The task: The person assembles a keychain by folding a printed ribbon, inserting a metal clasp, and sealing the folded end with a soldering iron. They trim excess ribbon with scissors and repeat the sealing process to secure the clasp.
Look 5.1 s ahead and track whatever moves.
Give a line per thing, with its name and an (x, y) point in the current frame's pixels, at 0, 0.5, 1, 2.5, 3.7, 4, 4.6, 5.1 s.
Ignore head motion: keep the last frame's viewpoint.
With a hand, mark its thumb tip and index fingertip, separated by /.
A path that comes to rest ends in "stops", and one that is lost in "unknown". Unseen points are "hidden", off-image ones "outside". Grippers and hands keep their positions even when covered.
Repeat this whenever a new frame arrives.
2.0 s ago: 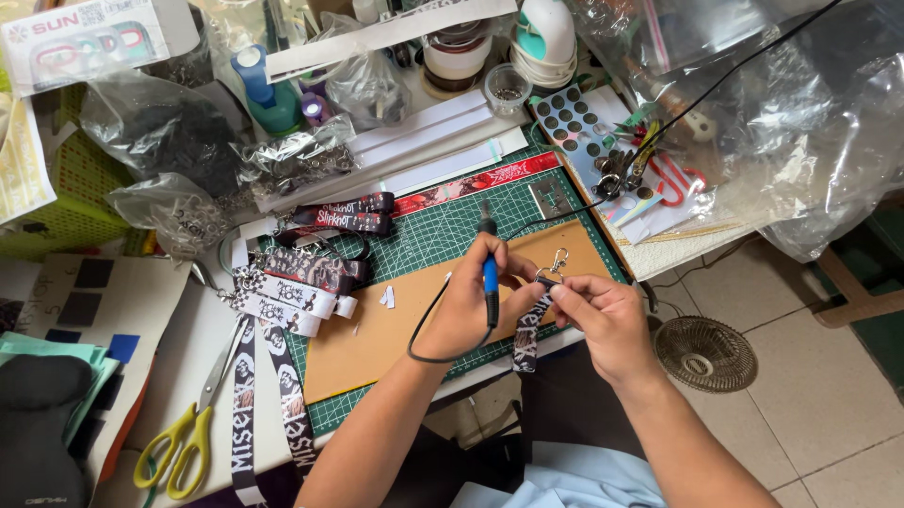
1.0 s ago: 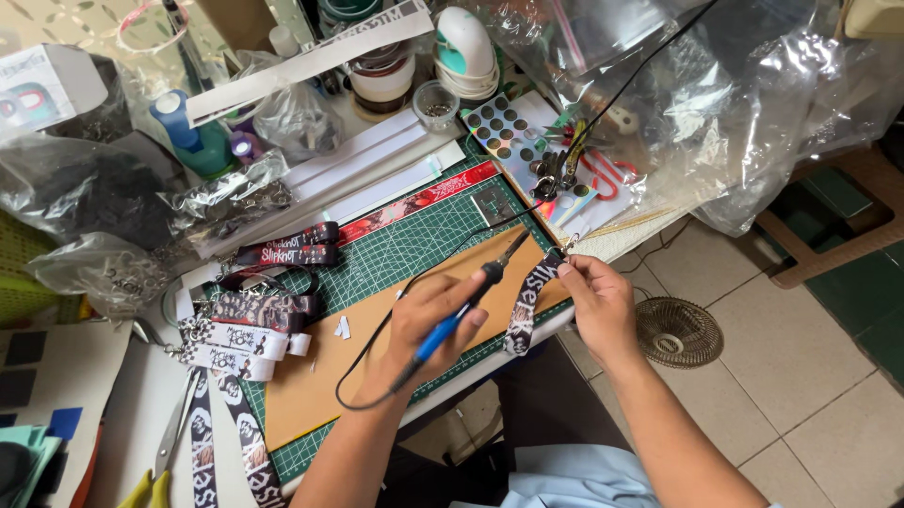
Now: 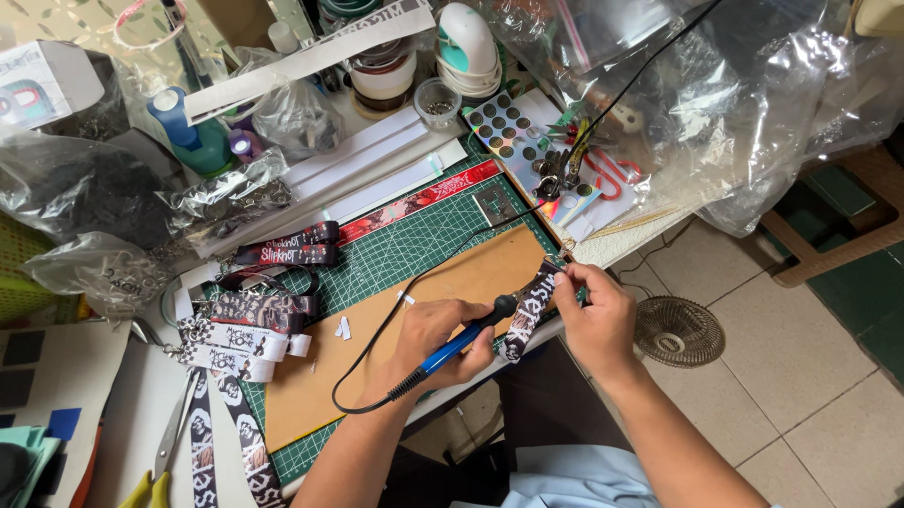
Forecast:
blue-handled soldering iron: (473, 330) (476, 329) (446, 283) (427, 288) (442, 289) (471, 319) (477, 326) (444, 287)
Misery ribbon keychain with metal clasp: (531, 305) (531, 305) (510, 333) (478, 322) (528, 280) (534, 276) (531, 279) (500, 312)
left hand: (489, 330)/(485, 312) (491, 331)/(487, 313) (499, 310)/(460, 292) (485, 292)/(446, 292) (450, 306)/(452, 262) (479, 326)/(470, 312) (483, 332)/(478, 314) (489, 307)/(455, 295)
right hand: (558, 278)/(561, 273) (557, 277)/(563, 272) (530, 301)/(525, 294) (507, 310)/(501, 288) (576, 259)/(571, 255) (573, 260)/(570, 254) (562, 271)/(564, 263) (527, 295)/(523, 286)

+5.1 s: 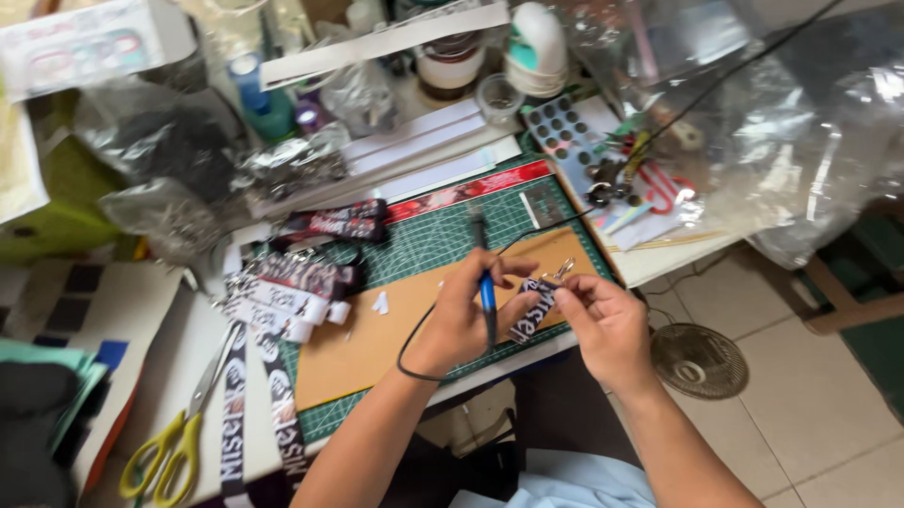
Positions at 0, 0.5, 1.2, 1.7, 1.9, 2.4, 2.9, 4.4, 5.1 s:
blue-handled soldering iron: (484, 275) (488, 258) (516, 163) (532, 171) stops
Misery ribbon keychain with metal clasp: (535, 308) (524, 311) (583, 418) (585, 360) (594, 308) (510, 331) (442, 333) (350, 327) (258, 334)
left hand: (528, 300)/(498, 284) (518, 292)/(509, 281) (531, 130)/(514, 167) (525, 148)/(514, 163) (645, 427)/(663, 407) (517, 334)/(499, 299) (439, 318)/(440, 311) (271, 329)/(275, 317) (212, 334)/(204, 329)
right hand: (562, 297)/(559, 288) (548, 305)/(545, 296) (599, 392)/(595, 382) (610, 343)/(599, 332) (627, 300)/(616, 288) (539, 296)/(529, 285) (454, 344)/(450, 311) (421, 313)/(420, 304) (356, 343)/(367, 330)

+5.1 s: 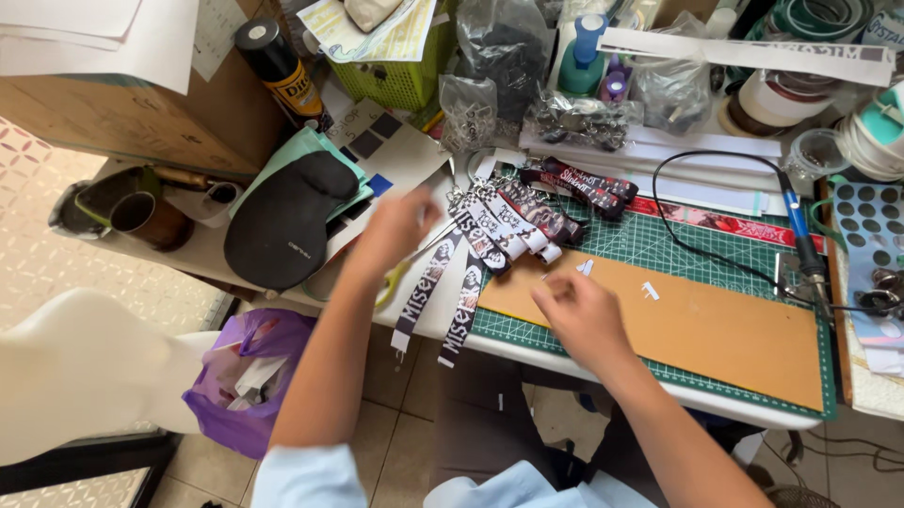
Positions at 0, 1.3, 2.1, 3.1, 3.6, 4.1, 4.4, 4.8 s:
black printed Misery ribbon strip: (465, 308) (596, 333) (671, 337) (633, 332) (662, 332) (674, 317) (670, 313) (663, 414)
left hand: (443, 220)/(439, 214) (470, 321)/(477, 307) (527, 311)/(528, 302) (496, 281)/(498, 265) (544, 277)/(530, 252) (531, 282)/(523, 262) (514, 278)/(510, 262) (538, 341)/(540, 349)
right hand: (538, 294)/(548, 290) (750, 348)/(741, 348) (876, 384)/(861, 381) (775, 378)/(780, 368) (835, 381)/(824, 381) (860, 372)/(857, 376) (843, 368)/(832, 360) (818, 355)/(808, 344)

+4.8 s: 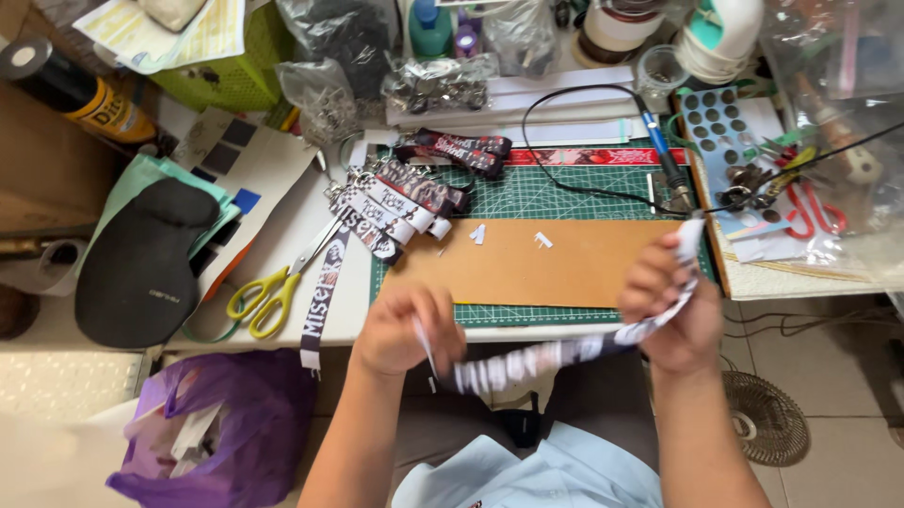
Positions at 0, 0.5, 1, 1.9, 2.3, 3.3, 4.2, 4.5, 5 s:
black printed Misery ribbon strip: (565, 353) (562, 365) (565, 332) (642, 350) (648, 327) (613, 346) (599, 359) stops
yellow-handled scissors: (290, 274) (290, 274) (290, 274) (288, 273) (281, 280) (511, 354) (516, 359) stops
left hand: (427, 320)/(432, 327) (569, 314)/(569, 299) (484, 268)/(500, 271) (273, 308)/(257, 280) (260, 313)/(241, 285) (494, 391)/(491, 347) (491, 397)/(484, 369) (494, 408)/(492, 371) (501, 407)/(499, 374)
right hand: (686, 258)/(676, 250) (585, 287)/(566, 286) (550, 293)/(547, 279) (649, 284)/(624, 274) (643, 272)/(623, 260) (599, 318)/(599, 298) (579, 335)/(570, 327) (574, 341)/(564, 332) (569, 339)/(557, 330)

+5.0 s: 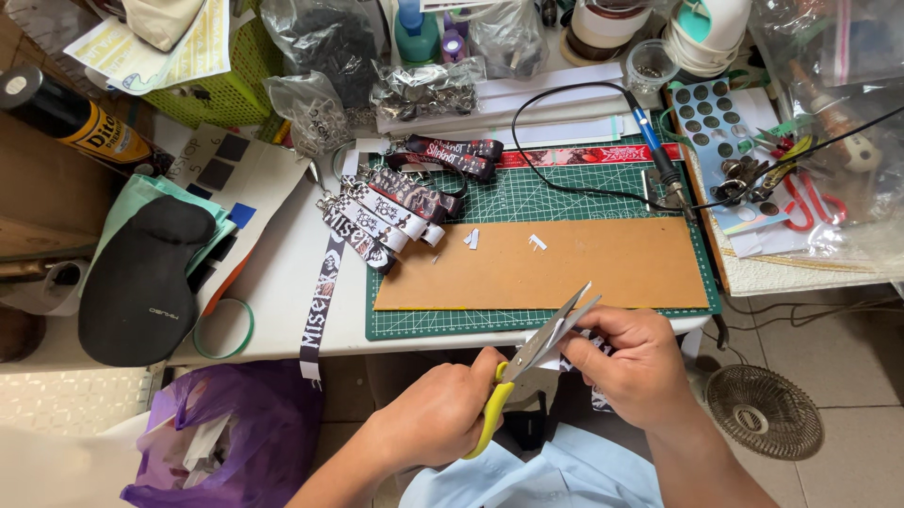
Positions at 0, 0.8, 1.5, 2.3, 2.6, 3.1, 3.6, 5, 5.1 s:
blue-handled soldering iron: (658, 155) (658, 155) (658, 155) (655, 205) (634, 237) (646, 248) (648, 252) stops
black printed Misery ribbon strip: (595, 358) (607, 344) (679, 373) (711, 336) (694, 335) stops
yellow-handled scissors: (513, 370) (283, 305) (294, 299) stops
left hand: (500, 413)/(497, 380) (277, 335)/(260, 307) (563, 191)/(568, 173) (644, 228)/(646, 194) (627, 242)/(635, 222) (634, 257)/(649, 235) (635, 261)/(648, 239) stops
right hand: (566, 342)/(553, 334) (606, 288)/(597, 290) (693, 313)/(679, 319) (715, 292)/(702, 290) (701, 290)/(687, 289) (712, 285)/(699, 280) (713, 285)/(699, 282) (724, 283)/(712, 279) (724, 283)/(713, 278)

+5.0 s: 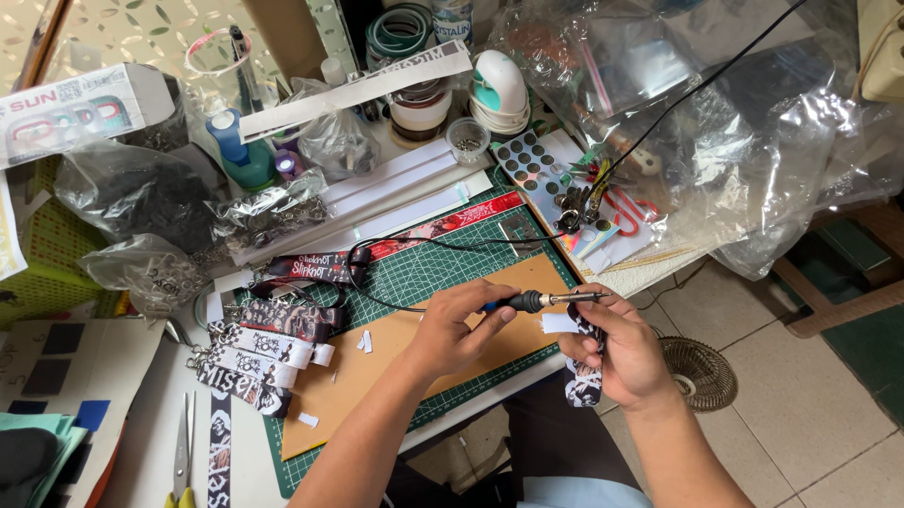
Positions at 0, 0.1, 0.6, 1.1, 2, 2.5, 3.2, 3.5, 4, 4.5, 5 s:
blue-handled soldering iron: (520, 302) (520, 302) (520, 304) (519, 303) (468, 254) (522, 251) (499, 275) (501, 278) (518, 293) stops
black printed Misery ribbon strip: (583, 356) (583, 356) (585, 362) (581, 362) (562, 360) (582, 353) (572, 388) (581, 330) (583, 382) (588, 362) (588, 367)
left hand: (513, 314)/(517, 292) (513, 314)/(517, 293) (514, 316)/(516, 294) (513, 315)/(517, 293) (471, 265)/(474, 247) (519, 264)/(518, 243) (501, 294)/(502, 277) (507, 293)/(507, 272) (518, 308)/(519, 285) (522, 314)/(522, 290) (523, 314)/(523, 290)
right hand: (587, 303)/(577, 303) (587, 303)/(577, 303) (591, 303)/(579, 300) (595, 299)/(585, 295) (547, 331)/(535, 302) (575, 319)/(567, 309) (607, 321)/(568, 310) (582, 309)/(564, 308) (590, 306)/(579, 303) (587, 307)/(576, 311) (585, 308)/(571, 309)

